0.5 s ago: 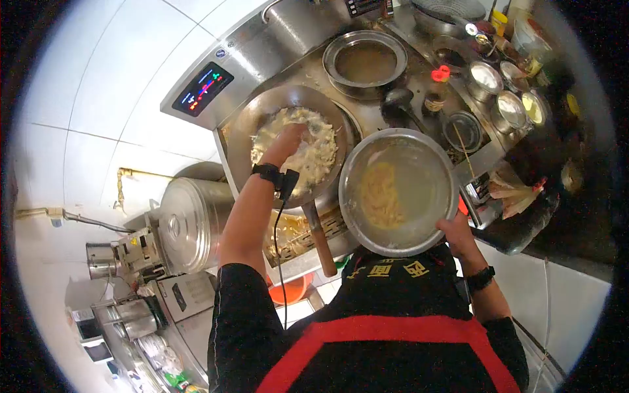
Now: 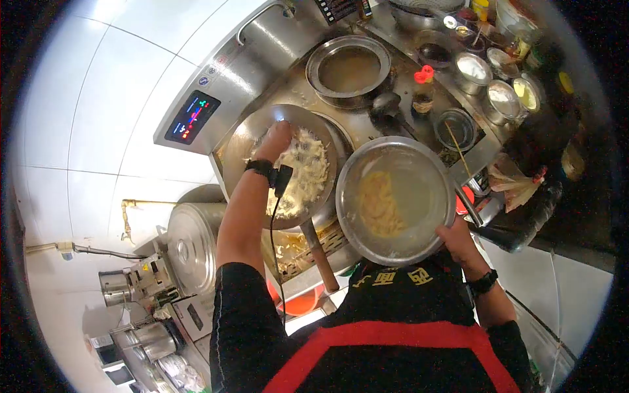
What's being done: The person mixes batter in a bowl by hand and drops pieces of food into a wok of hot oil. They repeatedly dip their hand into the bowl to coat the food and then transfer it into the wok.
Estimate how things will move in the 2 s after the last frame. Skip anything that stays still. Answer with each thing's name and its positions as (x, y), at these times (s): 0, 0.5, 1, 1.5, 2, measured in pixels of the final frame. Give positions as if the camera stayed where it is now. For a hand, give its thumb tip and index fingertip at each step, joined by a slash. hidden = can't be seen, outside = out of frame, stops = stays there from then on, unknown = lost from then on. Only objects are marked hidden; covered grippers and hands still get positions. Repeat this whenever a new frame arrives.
handful of battered food strips: hidden hidden (376, 210) (358, 211) (292, 210)
left hand: (288, 132)/(294, 128) (288, 123)/(288, 123) (379, 217)/(381, 213) (361, 215)/(358, 205) (292, 206)/(293, 198)
right hand: (437, 227)/(436, 214) (436, 230)/(432, 211) (443, 234)/(441, 216) stops

